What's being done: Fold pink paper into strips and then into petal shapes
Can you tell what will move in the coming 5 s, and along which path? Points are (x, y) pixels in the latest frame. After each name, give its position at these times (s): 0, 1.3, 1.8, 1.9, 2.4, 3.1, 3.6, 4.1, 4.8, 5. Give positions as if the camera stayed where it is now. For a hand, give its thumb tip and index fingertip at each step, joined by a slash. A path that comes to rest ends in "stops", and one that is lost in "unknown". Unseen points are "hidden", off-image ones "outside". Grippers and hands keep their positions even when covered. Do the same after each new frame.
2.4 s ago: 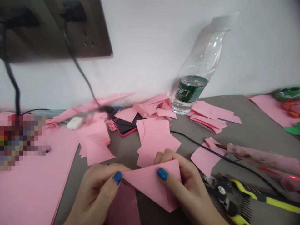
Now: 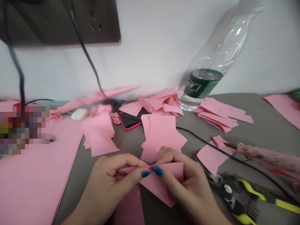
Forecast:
pink paper piece: (157, 181) (150, 189) (148, 190) (149, 185) (149, 183) (157, 180) (157, 174) (153, 176) (149, 171) (149, 174)
left hand: (145, 167)/(150, 173) (148, 164)/(142, 188) (150, 168)/(150, 188) (149, 165)/(149, 186) (142, 161)/(132, 185) (148, 168)/(126, 186) (148, 171)/(127, 186) (152, 173)/(133, 190) (141, 163)/(120, 180) (142, 166)/(118, 180)
right hand: (153, 164)/(156, 174) (155, 168)/(165, 187) (153, 170)/(172, 191) (155, 168)/(171, 189) (157, 166)/(172, 186) (164, 159)/(176, 179) (165, 156)/(176, 177) (159, 164)/(173, 185) stops

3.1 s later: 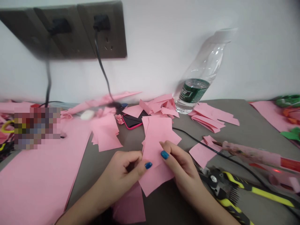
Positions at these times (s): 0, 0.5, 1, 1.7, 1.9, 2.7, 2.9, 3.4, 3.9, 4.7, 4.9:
pink paper piece: (155, 167) (155, 162) (151, 165) (148, 160) (148, 162) (147, 166) (150, 164) (150, 162) (145, 175) (142, 177) (140, 177)
left hand: (148, 158)/(130, 172) (148, 161)/(130, 172) (151, 162)/(135, 176) (142, 154)/(125, 167) (142, 156)/(123, 167) (143, 159)/(120, 171) (142, 157)/(122, 169) (137, 160)/(122, 170) (146, 165)/(135, 182) (141, 156)/(135, 174) (140, 154)/(125, 170)

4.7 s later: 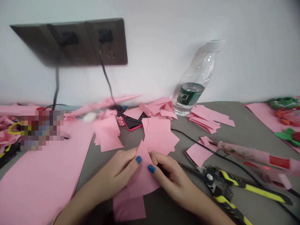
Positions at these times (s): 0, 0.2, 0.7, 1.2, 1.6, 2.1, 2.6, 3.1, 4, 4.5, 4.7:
pink paper piece: (142, 174) (140, 174) (141, 176) (149, 159) (151, 153) (159, 161) (152, 157) (151, 165) (139, 161) (151, 175) (151, 170)
left hand: (141, 155)/(136, 172) (141, 153)/(127, 167) (134, 146)/(124, 163) (145, 157)/(132, 165) (144, 155)/(141, 162) (140, 154)/(144, 157) (139, 150)/(141, 158) (144, 158)/(147, 166) (128, 151)/(124, 161) (144, 166)/(136, 176) (139, 163)/(128, 174)
right hand: (147, 163)/(163, 175) (147, 165)/(162, 176) (147, 166)/(160, 177) (153, 155)/(157, 162) (153, 152)/(156, 159) (163, 151)/(157, 155) (155, 149)/(154, 145) (151, 155)/(150, 159) (158, 153)/(161, 157) (149, 161)/(153, 173) (153, 157)/(156, 169)

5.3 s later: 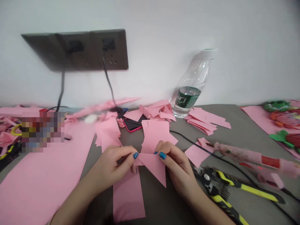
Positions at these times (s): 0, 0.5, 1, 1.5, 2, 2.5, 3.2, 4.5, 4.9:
pink paper piece: (151, 165) (138, 138) (136, 143) stops
pink paper piece: (128, 193) (128, 193) (128, 193) (126, 197) (145, 154) (148, 154) (150, 155) (143, 160) (142, 166)
left hand: (135, 153)/(132, 172) (123, 139)/(120, 154) (129, 142)/(131, 142) (124, 141)/(130, 137) (138, 149)/(137, 146) (142, 148)/(139, 150) (136, 142)/(143, 146) (135, 142)/(148, 142) (140, 145)/(142, 162)
right hand: (160, 151)/(162, 163) (137, 178)/(129, 170) (133, 189)/(122, 176) (130, 198)/(120, 179) (149, 160)/(152, 138) (154, 151)/(149, 152) (153, 153)/(155, 144) (155, 162)/(139, 159) (151, 176)/(140, 163)

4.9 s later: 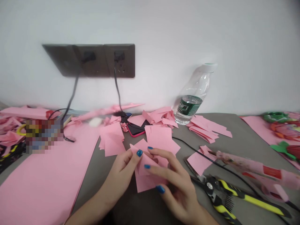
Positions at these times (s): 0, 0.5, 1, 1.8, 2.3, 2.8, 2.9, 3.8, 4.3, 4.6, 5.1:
pink paper piece: (149, 170) (152, 179) (154, 174) (157, 177) (160, 178) (162, 182) (162, 183) (162, 181) stops
left hand: (145, 150)/(146, 167) (157, 164)/(166, 162) (160, 170)/(165, 174) (161, 173)/(162, 188) (159, 177)/(156, 188) (160, 180)/(156, 192) (160, 181)/(155, 192) (159, 172)/(149, 189) (159, 171)/(151, 189) (156, 170)/(145, 186) (157, 172)/(143, 186)
right hand: (155, 181)/(145, 168) (153, 168)/(146, 151) (156, 164)/(148, 151) (156, 160)/(154, 166) (159, 160)/(155, 164) (160, 158)/(156, 162) (159, 158)/(157, 162) (164, 154)/(161, 160) (165, 154)/(162, 159) (166, 153)/(161, 159) (168, 151)/(165, 156)

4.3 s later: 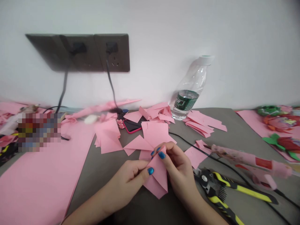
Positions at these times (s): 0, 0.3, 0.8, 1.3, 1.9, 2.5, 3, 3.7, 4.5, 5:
pink paper piece: (157, 174) (155, 175) (155, 176) (153, 175) (152, 169) (152, 169) (152, 169) (152, 173) (153, 175) (149, 163)
left hand: (155, 167)/(146, 184) (152, 166)/(141, 182) (152, 167)/(139, 182) (149, 166)/(141, 181) (151, 163)/(142, 179) (149, 162)/(141, 180) (149, 162)/(145, 180) (150, 164)/(138, 180) (151, 164)/(140, 181) (146, 155)/(136, 173)
right hand: (160, 150)/(158, 155) (161, 148)/(157, 154) (164, 147)/(161, 151) (164, 146)/(162, 143) (152, 155)/(148, 155) (152, 154)/(148, 157) (152, 155)/(148, 156) (164, 147)/(155, 152) (167, 143)/(162, 151) (155, 152)/(157, 158)

